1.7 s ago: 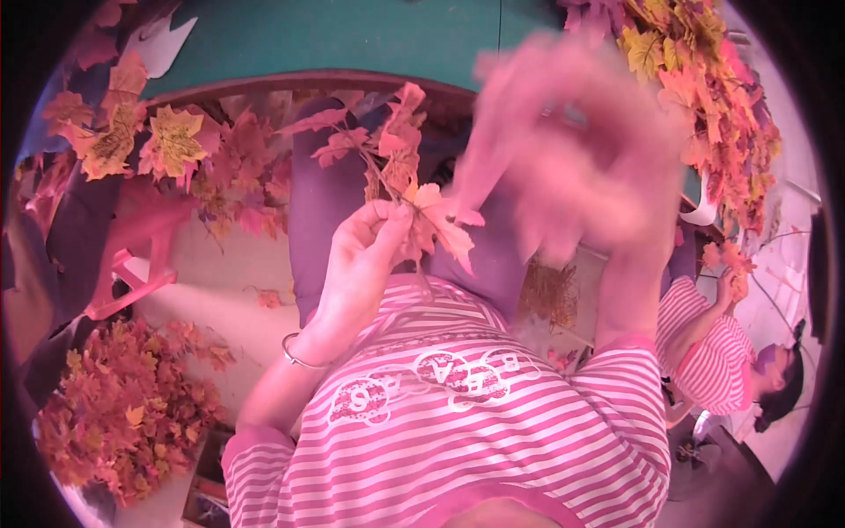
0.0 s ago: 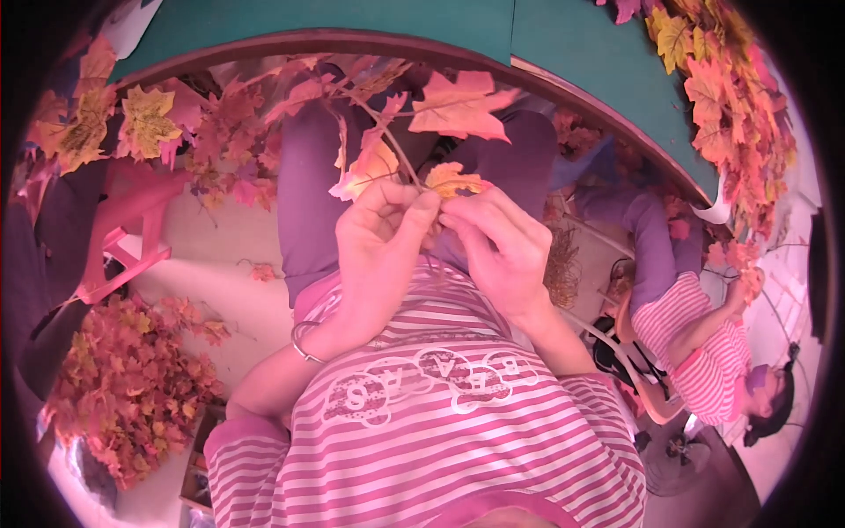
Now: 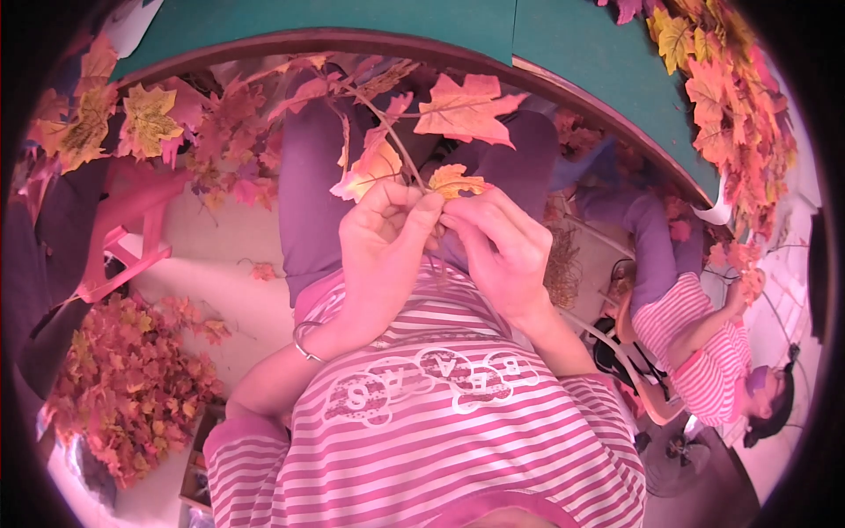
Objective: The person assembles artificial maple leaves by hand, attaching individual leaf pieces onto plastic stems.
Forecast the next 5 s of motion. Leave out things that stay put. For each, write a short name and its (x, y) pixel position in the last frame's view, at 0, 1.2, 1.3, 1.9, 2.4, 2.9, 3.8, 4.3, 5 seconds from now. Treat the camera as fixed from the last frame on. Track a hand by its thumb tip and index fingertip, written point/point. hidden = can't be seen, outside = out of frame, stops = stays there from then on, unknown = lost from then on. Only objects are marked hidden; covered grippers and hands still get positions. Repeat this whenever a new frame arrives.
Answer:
artificial maple branch with leaves: (399, 145) (518, 138) (513, 136) (488, 190) (477, 170) (469, 165) (463, 159) (465, 161) (392, 153)
orange maple leaf piece: hidden hidden hidden (724, 105) (734, 85) (515, 304) (454, 241) hidden hidden
left hand: (432, 197)/(430, 204) (456, 178)/(473, 175) (460, 184)/(474, 175) (434, 186)/(439, 196) (418, 169)/(422, 173) (434, 177)/(441, 179) (432, 183)/(440, 186) (433, 230)/(431, 226) (370, 180)/(361, 174)
right hand: (448, 220)/(452, 207) (520, 166)/(517, 163) (522, 161)/(520, 157) (735, 135)/(745, 131) (767, 111)/(770, 113) (512, 274)/(521, 248) (456, 208)/(464, 196) (478, 199)/(489, 183) unknown

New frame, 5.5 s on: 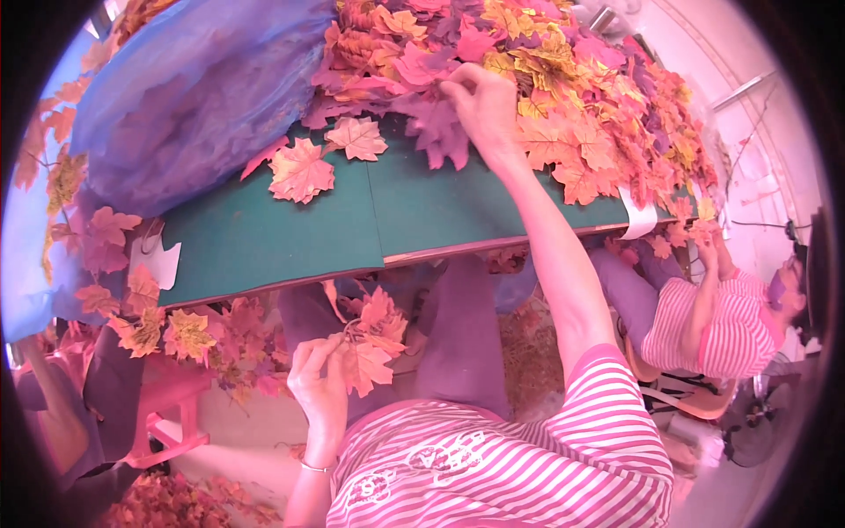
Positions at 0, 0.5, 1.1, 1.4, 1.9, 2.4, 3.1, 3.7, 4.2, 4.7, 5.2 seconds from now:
artificial maple branch with leaves: (367, 337) (388, 333) (390, 307) (389, 308) (388, 303) (395, 307) (379, 318) (381, 309) (381, 312) (377, 311) (365, 308)
purple and pink maple leaf piece: (438, 124) (458, 232) (422, 376) (419, 380) (421, 375) (415, 381) (398, 355) (403, 342) (400, 349) (401, 342) hidden
yellow maple leaf piece: (501, 138) (501, 138) (501, 138) (501, 138) (501, 138) (501, 138) (501, 138) (501, 138) (501, 140) (497, 173) (413, 376)
left hand: (337, 350)/(336, 339) (359, 340)/(357, 330) (372, 334)/(379, 332) (373, 335)/(378, 332) (379, 338)/(385, 335) (378, 347)/(383, 344) (368, 359)/(372, 347) (372, 339)/(374, 333) (370, 343)/(374, 339) (371, 338)/(370, 332) (370, 333)/(372, 330)
right hand: (444, 82)/(453, 81) (411, 201)/(418, 189) (400, 347)/(402, 336) (403, 347)/(400, 339) (403, 345)/(403, 337) (394, 350)/(393, 343) (514, 155)/(518, 150) (517, 90)/(524, 97) (509, 118)/(515, 117) (514, 133)/(519, 133) (400, 347)/(395, 338)

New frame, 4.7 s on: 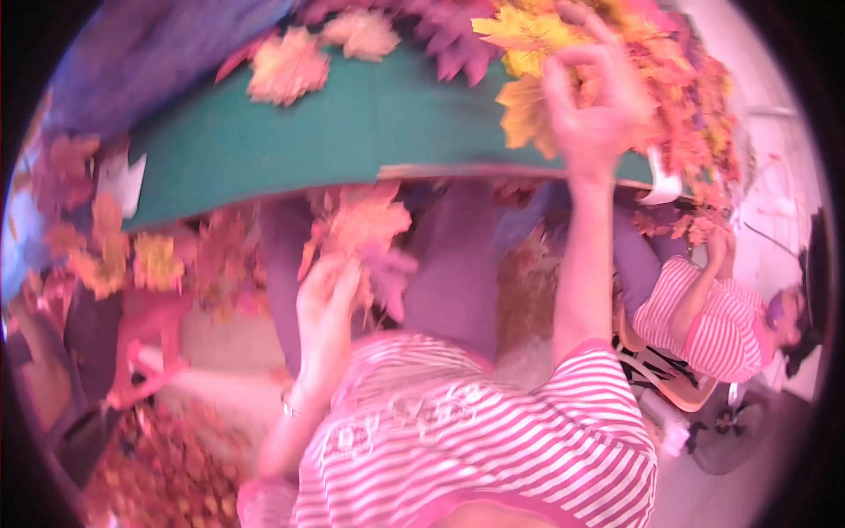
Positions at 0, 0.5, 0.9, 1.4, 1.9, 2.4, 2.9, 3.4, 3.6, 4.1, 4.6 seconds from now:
artificial maple branch with leaves: (363, 238) (349, 234) (344, 235) (360, 231) (390, 234) (377, 240) (393, 239) (370, 261) (370, 250) (361, 239) (362, 230)
yellow maple leaf piece: (531, 92) (398, 317) (395, 316) (408, 316) (419, 310) (380, 243) (416, 240) (405, 230) (401, 226) (377, 235) (376, 229)
orange maple leaf piece: hidden (599, 129) (599, 129) (599, 129) (599, 129) (589, 114) (327, 365) (430, 279) (429, 303) (407, 318) (401, 306)
left hand: (354, 268)/(354, 261) (353, 263)/(356, 259) (356, 267)/(354, 262) (370, 272)/(371, 271) (406, 311)/(402, 292) (375, 299)/(375, 286) (412, 311)/(405, 290) (401, 313)/(401, 306) (382, 296)/(389, 293) (362, 276)/(373, 273) (372, 279)/(379, 279)
right hand: (557, 51)/(565, 53) (386, 282)/(381, 271) (382, 278)/(378, 270) (393, 284)/(389, 273) (408, 263)/(411, 254) (619, 112)/(623, 100) (410, 375)/(403, 360) (400, 240)/(413, 239) (407, 272)/(412, 262) (394, 293)/(395, 282) (392, 289)/(393, 282)

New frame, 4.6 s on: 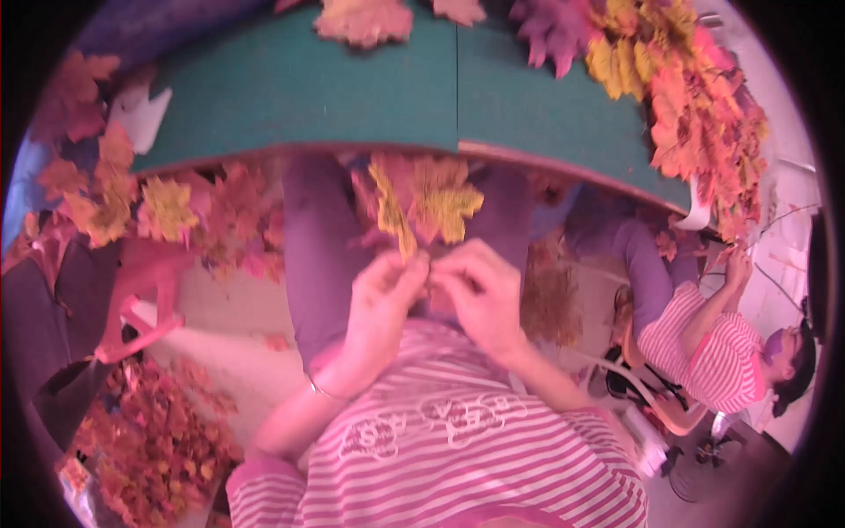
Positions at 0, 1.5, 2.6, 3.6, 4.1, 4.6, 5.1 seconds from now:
artificial maple branch with leaves: (416, 205) (419, 224) (424, 222) (429, 205) (424, 203) (425, 214) (407, 235)
orange maple leaf piece: (442, 293) (424, 261) (442, 246) hidden hidden hidden hidden
purple and pink maple leaf piece: (552, 29) (536, 31) (673, 101) (451, 304) (449, 304) (441, 294) (424, 316)
pale peach maple leaf piece: (458, 9) (458, 9) (458, 9) (458, 9) (458, 9) (458, 9) outside
left hand: (419, 260)/(425, 260) (398, 281)/(403, 270) (412, 271)/(413, 265) (415, 249)/(427, 240) (414, 249)/(426, 240) (417, 269)/(425, 262) (386, 293)/(397, 293)
right hand: (438, 273)/(443, 267) (569, 2)/outside (715, 46)/(705, 69) (441, 267)/(445, 258) (439, 266)/(443, 259) (438, 272)/(437, 265) (432, 4)/outside

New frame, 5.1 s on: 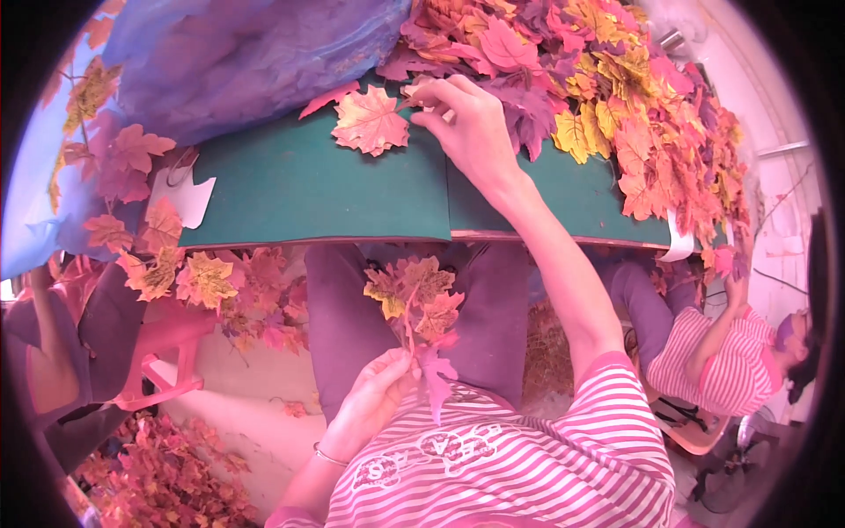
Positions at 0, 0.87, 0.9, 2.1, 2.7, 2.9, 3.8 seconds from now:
artificial maple branch with leaves: (416, 306) (412, 289) (413, 289) (408, 289) (417, 294) (426, 297) (434, 300)
pale peach maple leaf piece: (420, 95) (474, 380) (472, 382) (456, 366) (469, 367) (477, 371) (469, 379)
left hand: (402, 356)/(411, 356) (416, 340)/(414, 314) (419, 339)/(414, 313) (427, 330)/(414, 314) (448, 341)/(445, 332) (463, 347)/(463, 338) (454, 348)/(448, 334)
right hand: (420, 113)/(424, 101) (449, 342)/(456, 329) (444, 355)/(451, 341) (448, 341)/(449, 334) (465, 346)/(464, 339) (473, 350)/(474, 345) (472, 360)/(469, 352)

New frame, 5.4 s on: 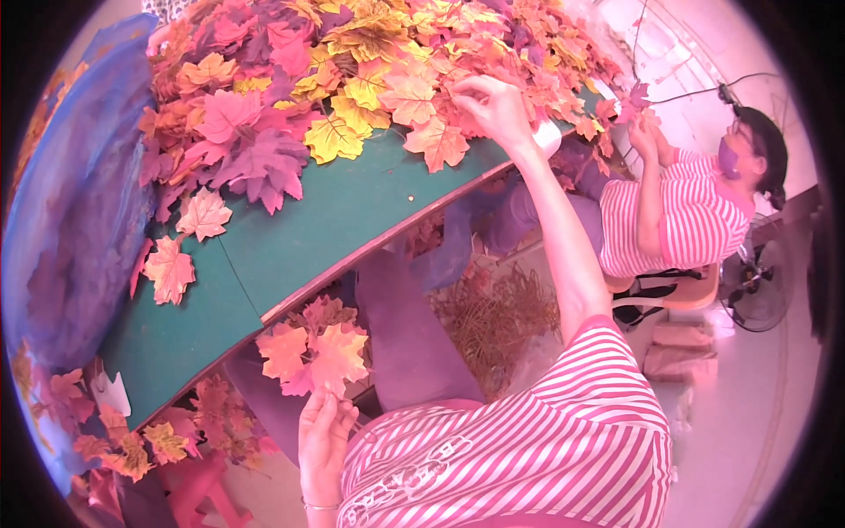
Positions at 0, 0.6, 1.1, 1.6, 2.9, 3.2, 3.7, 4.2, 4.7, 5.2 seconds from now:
artificial maple branch with leaves: (314, 350) (309, 347) (298, 352) (291, 364) (326, 360) (315, 352) (325, 354) (319, 342) (303, 377) (295, 378)
orange maple leaf piece: (456, 111) (364, 198) (356, 401) (366, 410) (358, 399) (347, 391) (351, 386) (365, 366) hidden hidden
yellow-pink maple leaf piece: hidden hidden hidden hidden hidden (447, 18) (434, 35) (375, 189) (381, 412) (373, 418)
left hand: (328, 395)/(331, 389) (332, 383)/(334, 378) (343, 390)/(340, 381) (323, 391)/(326, 381) (330, 391)/(332, 385) (335, 394)/(319, 371) (336, 388)/(335, 379) (346, 376)/(332, 373) (334, 410)/(337, 399) (325, 407)/(329, 395)
right hand: (457, 101)/(455, 91) (369, 212)/(368, 201) (324, 384)/(328, 377) (346, 390)/(341, 381) (456, 56)/(453, 50) (456, 34)/(448, 30) (452, 23)/(455, 22) (385, 193)/(378, 191) (354, 406)/(349, 402) (354, 413)/(348, 405)

